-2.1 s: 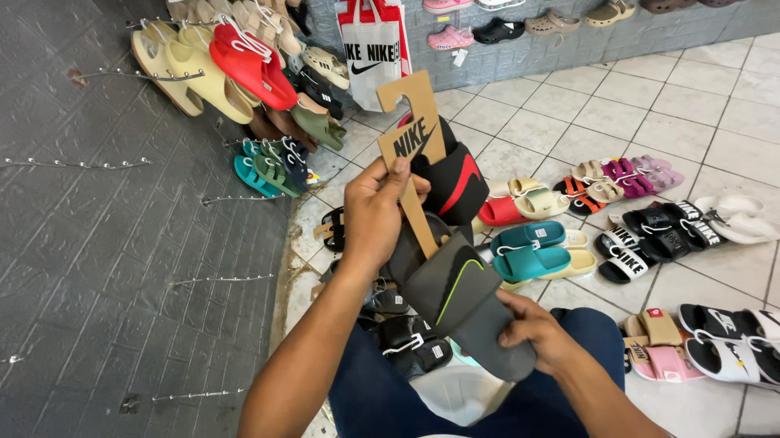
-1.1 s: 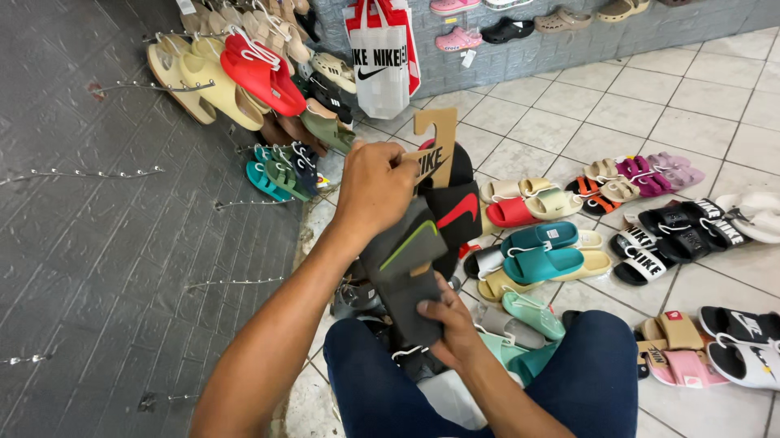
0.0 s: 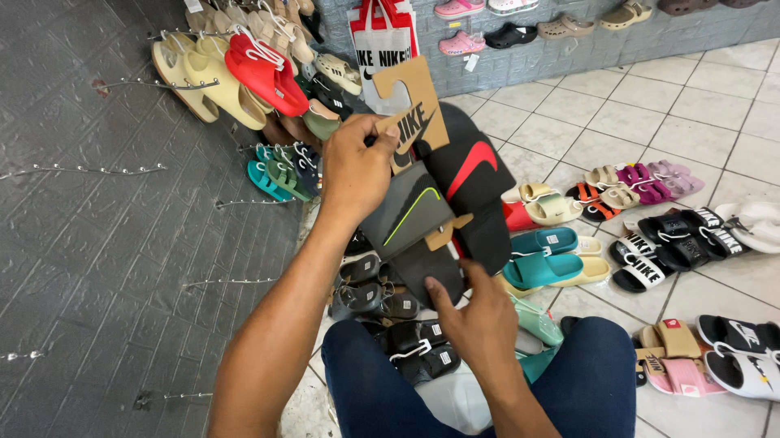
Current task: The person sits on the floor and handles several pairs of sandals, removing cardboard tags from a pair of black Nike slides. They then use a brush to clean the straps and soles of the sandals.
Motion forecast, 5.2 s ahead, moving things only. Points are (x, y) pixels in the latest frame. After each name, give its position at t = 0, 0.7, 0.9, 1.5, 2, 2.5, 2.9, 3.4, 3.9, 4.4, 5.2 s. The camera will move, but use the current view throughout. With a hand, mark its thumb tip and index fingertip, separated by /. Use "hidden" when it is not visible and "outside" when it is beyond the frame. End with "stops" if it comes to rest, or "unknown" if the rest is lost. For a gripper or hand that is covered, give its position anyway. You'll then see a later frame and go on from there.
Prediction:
grey Nike slide with green swoosh: (412, 221) (429, 206) (418, 207) (401, 226) (408, 215) (410, 214) (406, 218) (396, 213) (408, 219) (409, 227) (413, 224)
black Nike slides with red swoosh on cardboard hanger: (470, 174) (483, 148) (476, 152) (449, 178) (463, 169) (473, 176) (462, 180) (457, 191) (467, 186) (466, 195) (472, 186)
left hand: (393, 138)/(396, 144) (397, 124)/(402, 144) (394, 123)/(397, 141) (396, 133)/(397, 145) (404, 125)/(411, 136) (413, 127)/(418, 138) (419, 137)/(420, 146) (423, 135)/(422, 147) (412, 136)/(420, 145) (415, 145)/(419, 157) (412, 143)/(425, 145)
right hand: (432, 288)/(460, 270) (452, 234)/(486, 202) (445, 232)/(468, 197) (429, 247)/(447, 209) (433, 245)/(453, 208) (443, 241)/(458, 214) (434, 246)/(453, 220) (431, 247)/(441, 224) (436, 252)/(450, 226) (448, 252)/(452, 235) (455, 247)/(463, 232)

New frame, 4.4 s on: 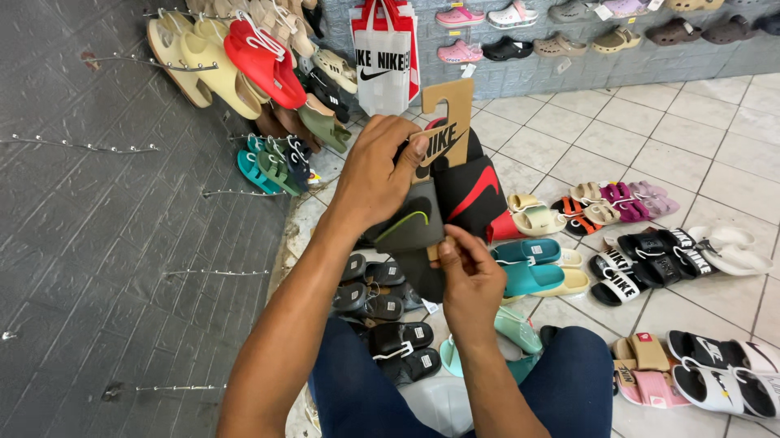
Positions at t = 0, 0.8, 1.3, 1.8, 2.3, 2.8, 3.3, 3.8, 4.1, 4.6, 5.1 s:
grey Nike slide with green swoosh: (409, 224) (414, 221) (399, 212) (441, 233) (443, 229) (458, 224) (462, 223) (436, 254) (420, 249) (397, 208) (373, 198)
black Nike slides with red swoosh on cardboard hanger: (470, 195) (476, 187) (462, 207) (518, 215) (557, 220) (557, 226) (545, 215) (512, 240) (494, 233) (467, 175) (437, 161)
left hand: (425, 142)/(425, 154) (421, 140)/(433, 143) (418, 122)/(427, 134) (381, 191)/(373, 148) (459, 289)/(448, 263) (486, 293)/(467, 262) (459, 201)/(426, 146) (486, 208)/(478, 163) (467, 210)/(462, 168) (438, 153)/(427, 115) (400, 140)/(386, 107)
right hand: (444, 252)/(449, 235) (453, 247)/(462, 232) (504, 227)/(509, 228) (509, 85)/(507, 103) (596, 43)/(586, 81) (613, 31)/(598, 61) (560, 53)/(556, 71) (487, 123)/(481, 131) (566, 159)/(565, 149) outside (493, 417)/(485, 414)

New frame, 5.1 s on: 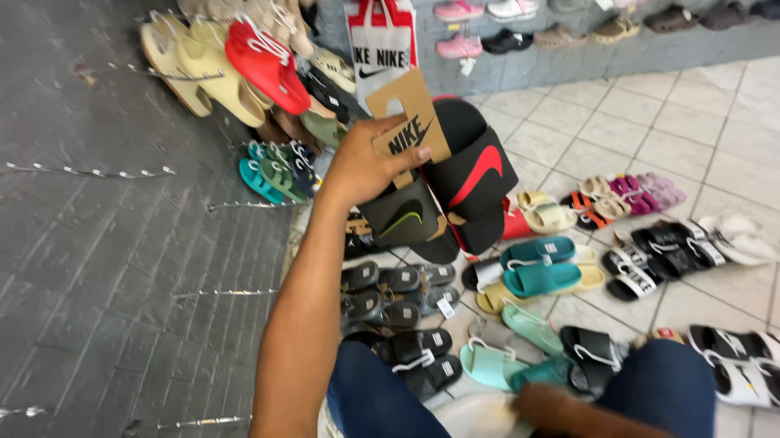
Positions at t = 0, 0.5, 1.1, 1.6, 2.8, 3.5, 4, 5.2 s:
grey Nike slide with green swoosh: (405, 217) (427, 239) (481, 309) (467, 298) (502, 271) (487, 292) (479, 278) (473, 272)
black Nike slides with red swoosh on cardboard hanger: (473, 175) (433, 157) (433, 237) (412, 233) (450, 225) (434, 232) (414, 231) (418, 215)
pale green brush with dark maroon bristles: hidden (637, 244) (610, 296) (620, 280) (478, 313) (640, 274) (618, 328) (474, 205)
left hand: (435, 156)/(414, 118) (371, 193)/(358, 184) (389, 311)/(372, 299) (383, 313)/(362, 294) (429, 300)/(399, 284) (411, 306)/(391, 302) (390, 304)/(402, 282) (393, 289)/(383, 280)
right hand: (524, 427)/(515, 424) (621, 256)/(637, 254) (603, 326)/(608, 303) (615, 334)/(658, 268) (514, 364)/(511, 334) (704, 338)/(710, 313) (666, 381)/(671, 358) (513, 269)/(518, 227)

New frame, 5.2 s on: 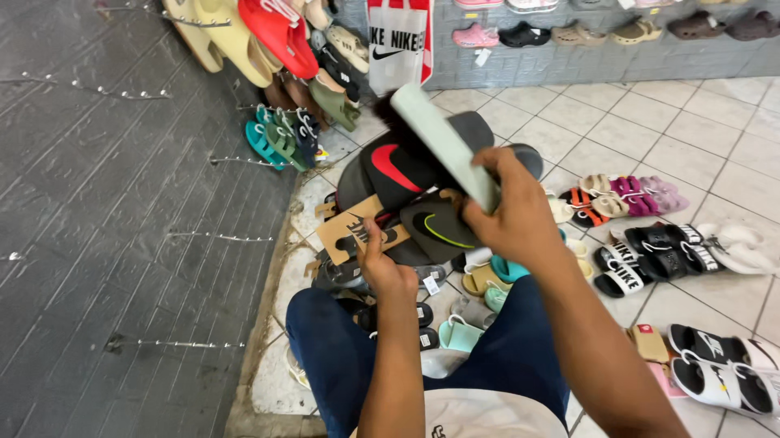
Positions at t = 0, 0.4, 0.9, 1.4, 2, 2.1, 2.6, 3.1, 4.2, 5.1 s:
grey Nike slide with green swoosh: (445, 227) (432, 216) (433, 211) (445, 215) (464, 248) (460, 244) (448, 249) (451, 254) (443, 254) (431, 249)
black Nike slides with red swoosh on cardboard hanger: (397, 168) (390, 163) (397, 154) (410, 160) (440, 189) (438, 183) (417, 188) (420, 194) (407, 199) (487, 205)
pale green brush with dark maroon bristles: (439, 146) (485, 115) (505, 103) (502, 127) (523, 173) (492, 182) (548, 162) (508, 187) (600, 190) (585, 134)
left hand: (365, 233)/(360, 230) (353, 221)/(351, 216) (354, 208)/(349, 206) (371, 202)/(374, 194) (399, 226)/(401, 217) (399, 223)/(404, 214) (377, 244)/(370, 231) (371, 241)/(385, 227) (371, 249)/(374, 240) (457, 194)/(449, 175)
right hand: (471, 211)/(477, 170) (508, 164)/(512, 116) (515, 160)/(523, 117) (521, 181)/(524, 138) (539, 224)/(547, 179) (514, 235)/(517, 188) (562, 211)/(580, 170) (521, 238)/(537, 196) (595, 245)/(630, 210) (563, 207)/(575, 180)

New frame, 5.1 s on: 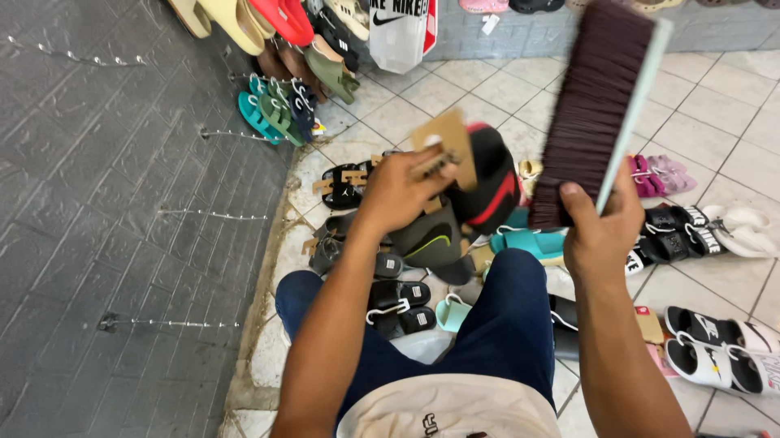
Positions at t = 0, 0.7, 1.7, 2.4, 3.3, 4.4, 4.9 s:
grey Nike slide with green swoosh: (429, 234) (420, 194) (431, 159) (433, 129) (393, 159) (401, 170) (401, 182)
black Nike slides with red swoosh on cardboard hanger: (490, 189) (503, 192) (536, 181) (524, 168) (469, 203) (471, 211) (457, 232)
pale green brush with dark maroon bristles: (601, 112) (449, 74) (526, 19) (558, 26) (536, 48) (637, 149) (477, 180)
left hand: (458, 176)/(450, 155) (471, 142)/(449, 96) (435, 236)/(430, 216) (427, 213)/(426, 191) (362, 232)/(356, 220) (363, 241)/(342, 232) (379, 243)/(366, 230)
right hand: (572, 192)/(586, 162) (498, 131)/(493, 97) (555, 75)/(550, 16) (567, 61)/(569, 19) (543, 119)/(548, 84) (632, 200)/(675, 174) (517, 258)/(523, 209)

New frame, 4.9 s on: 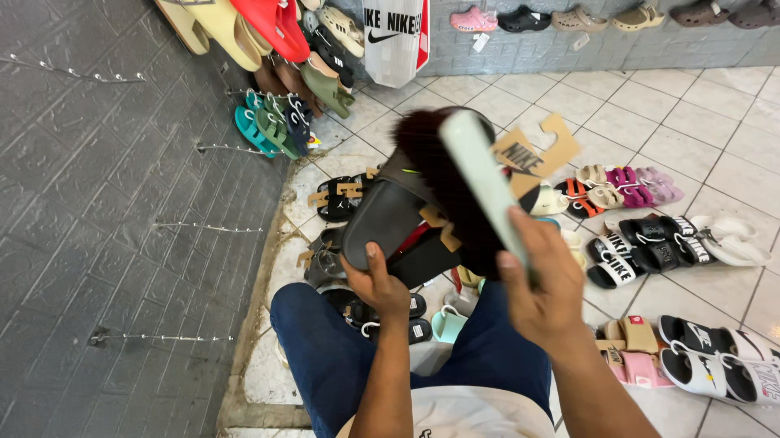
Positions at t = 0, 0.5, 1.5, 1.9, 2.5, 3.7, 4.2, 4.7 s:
grey Nike slide with green swoosh: (396, 192) (436, 181) (413, 195) (413, 179) (448, 178) (465, 202) (468, 212) (454, 224)
black Nike slides with red swoosh on cardboard hanger: (451, 241) (489, 214) (494, 219) (476, 213) (507, 224) (507, 242) (491, 254) (478, 264)
pale green brush with dark maroon bristles: (469, 189) (425, 192) (450, 214) (443, 285) (431, 256) (604, 221) (440, 249) (500, 222)
left hand: (375, 251)/(362, 239) (387, 249)/(382, 244) (390, 247)/(380, 243) (371, 248)/(363, 245) (396, 252)/(388, 247) (411, 269)/(391, 252) (418, 265)/(401, 244) (429, 270)/(411, 255)
right hand: (509, 264)/(514, 217) (461, 251)/(450, 220) (469, 275)/(474, 238) (474, 328)/(468, 293) (456, 316)/(462, 274) (637, 259)/(649, 223) (480, 310)/(472, 276) (534, 272)/(529, 258)

